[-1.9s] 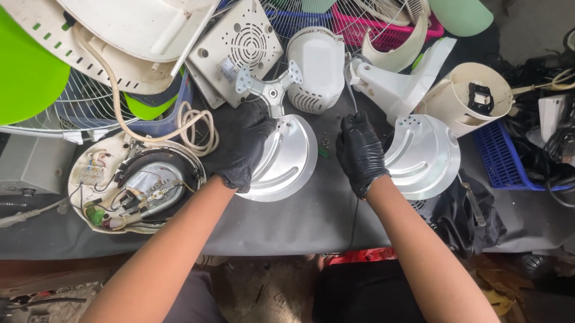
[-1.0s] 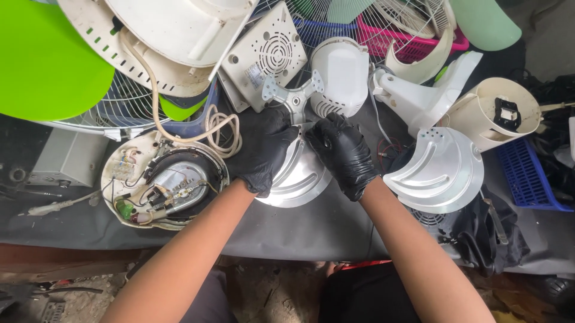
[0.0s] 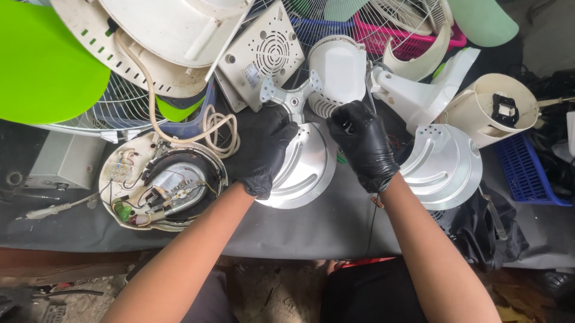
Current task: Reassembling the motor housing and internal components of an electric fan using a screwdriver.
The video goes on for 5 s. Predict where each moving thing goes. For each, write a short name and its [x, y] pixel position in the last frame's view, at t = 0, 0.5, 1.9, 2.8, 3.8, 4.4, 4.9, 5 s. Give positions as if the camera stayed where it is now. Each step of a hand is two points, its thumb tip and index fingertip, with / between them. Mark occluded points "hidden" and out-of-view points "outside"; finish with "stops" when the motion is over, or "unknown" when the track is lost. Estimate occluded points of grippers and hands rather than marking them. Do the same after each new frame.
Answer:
orange and black screwdriver: hidden hidden [365, 119] [328, 131] [327, 137] [333, 130] stops
right hand: [329, 121]/[334, 118] [345, 143]/[349, 146] [359, 116]/[360, 107] [321, 127]/[320, 119] [318, 136]/[322, 130] [329, 132]/[330, 126] [329, 121]/[330, 110] [324, 122]/[328, 107]

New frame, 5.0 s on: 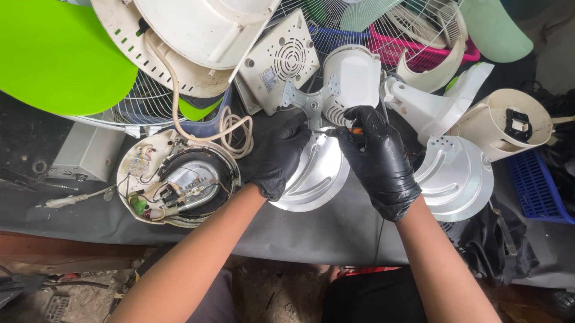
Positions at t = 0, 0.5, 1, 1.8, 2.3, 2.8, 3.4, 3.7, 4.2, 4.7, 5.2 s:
right hand: [342, 127]/[348, 112] [341, 130]/[347, 109] [342, 130]/[344, 113] [344, 132]/[349, 116] [346, 131]/[345, 123] [345, 129]/[347, 122] [345, 131]/[348, 117] [341, 130]/[344, 118] [344, 125]/[346, 110] [345, 130]/[348, 115] [351, 146]/[349, 132]

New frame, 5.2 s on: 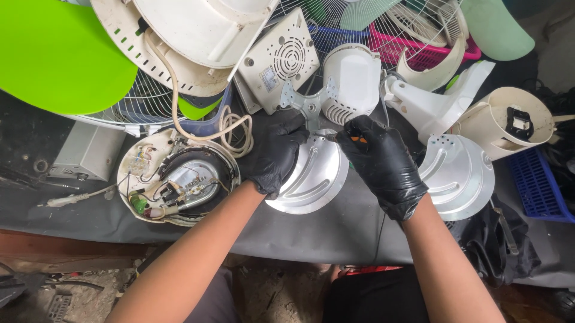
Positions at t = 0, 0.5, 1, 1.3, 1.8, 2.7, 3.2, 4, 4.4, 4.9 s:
orange and black screwdriver: [349, 138] [376, 131] [377, 142] [371, 141] [372, 146] [376, 159] [376, 159] hidden hidden [374, 144]
left hand: [316, 129]/[313, 115] [306, 130]/[304, 119] [313, 134]/[310, 124] [314, 133]/[311, 123] [312, 131]/[310, 123] [312, 135]/[313, 123] [313, 134]/[313, 118] [303, 132]/[301, 124] [306, 131]/[305, 124] [310, 133]/[309, 128]
right hand: [350, 145]/[348, 130] [369, 132]/[372, 122] [380, 141]/[384, 146] [371, 147]/[377, 153] [368, 131]/[370, 134] [317, 135]/[323, 140] [314, 133]/[322, 137] [355, 147]/[358, 146] [358, 146]/[359, 150] [371, 154]/[376, 151]

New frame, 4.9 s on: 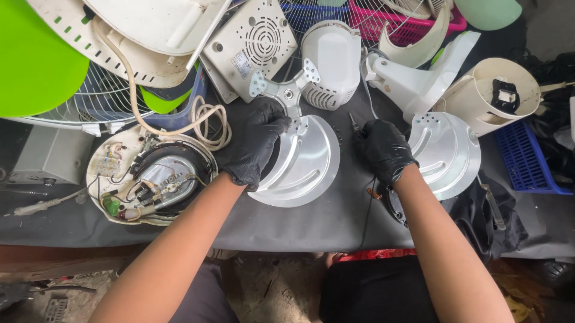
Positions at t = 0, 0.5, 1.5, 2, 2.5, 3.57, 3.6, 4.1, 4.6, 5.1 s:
silver curved fan blade: [302, 162] [311, 154] [321, 146] [294, 149] [290, 151] [295, 160] [295, 161] [288, 163] [291, 162] [291, 159]
three-armed metal blade hub: [288, 93] [273, 91] [285, 73] [291, 76] [288, 75] [292, 85] stops
orange and black screwdriver: [356, 128] [359, 111] [359, 100] [323, 97] [297, 120] [296, 125] [296, 126] [296, 129] [285, 132] [309, 131]
left hand: [290, 120]/[288, 115] [288, 108]/[283, 104] [301, 112]/[297, 116] [290, 113]/[288, 100] [286, 115]/[288, 104] [293, 127]/[294, 134] [293, 127]/[293, 135] [287, 122]/[286, 130] [284, 124]/[284, 129] [289, 128]/[287, 125]
right hand: [355, 138]/[360, 135] [352, 117]/[356, 127] [338, 108]/[342, 113] [338, 107]/[339, 90] [310, 123]/[303, 110] [304, 121]/[317, 132] [303, 120]/[317, 134] [293, 122]/[311, 135] [293, 131]/[308, 131] [295, 122]/[295, 120]

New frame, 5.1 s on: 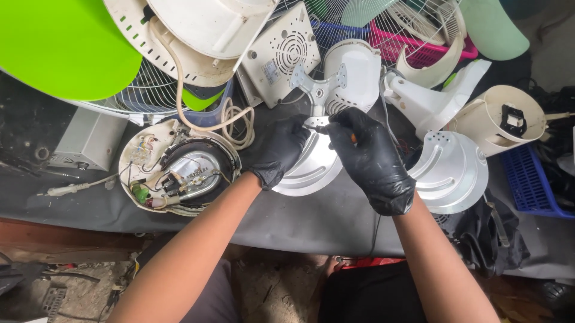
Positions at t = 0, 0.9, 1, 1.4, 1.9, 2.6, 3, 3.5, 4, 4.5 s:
three-armed metal blade hub: [319, 92] [326, 97] [330, 101] [323, 96] [329, 98] stops
orange and black screwdriver: [343, 135] [332, 133] [333, 134] [334, 129] [334, 127] [335, 129] stops
left hand: [312, 134]/[310, 131] [304, 130]/[314, 121] [311, 132]/[310, 130] [310, 122]/[310, 121] [310, 132]/[314, 124] stops
right hand: [325, 127]/[323, 126] [318, 128]/[341, 125] [326, 126]/[346, 124] [328, 126]/[332, 126] [329, 118]/[330, 106] [325, 127]/[327, 117] [327, 127]/[328, 112] stops

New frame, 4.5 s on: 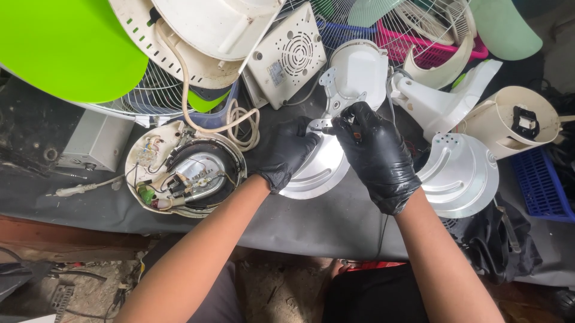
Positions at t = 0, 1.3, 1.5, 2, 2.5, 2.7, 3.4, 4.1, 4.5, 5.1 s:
right hand: [337, 122]/[338, 112] [333, 130]/[338, 109] [338, 121]/[337, 112] [333, 127]/[338, 104] [334, 129]/[337, 110] [336, 130]/[339, 111] [333, 132]/[337, 110] [329, 133]/[337, 112] [331, 132]/[334, 109] [337, 135]/[338, 117]

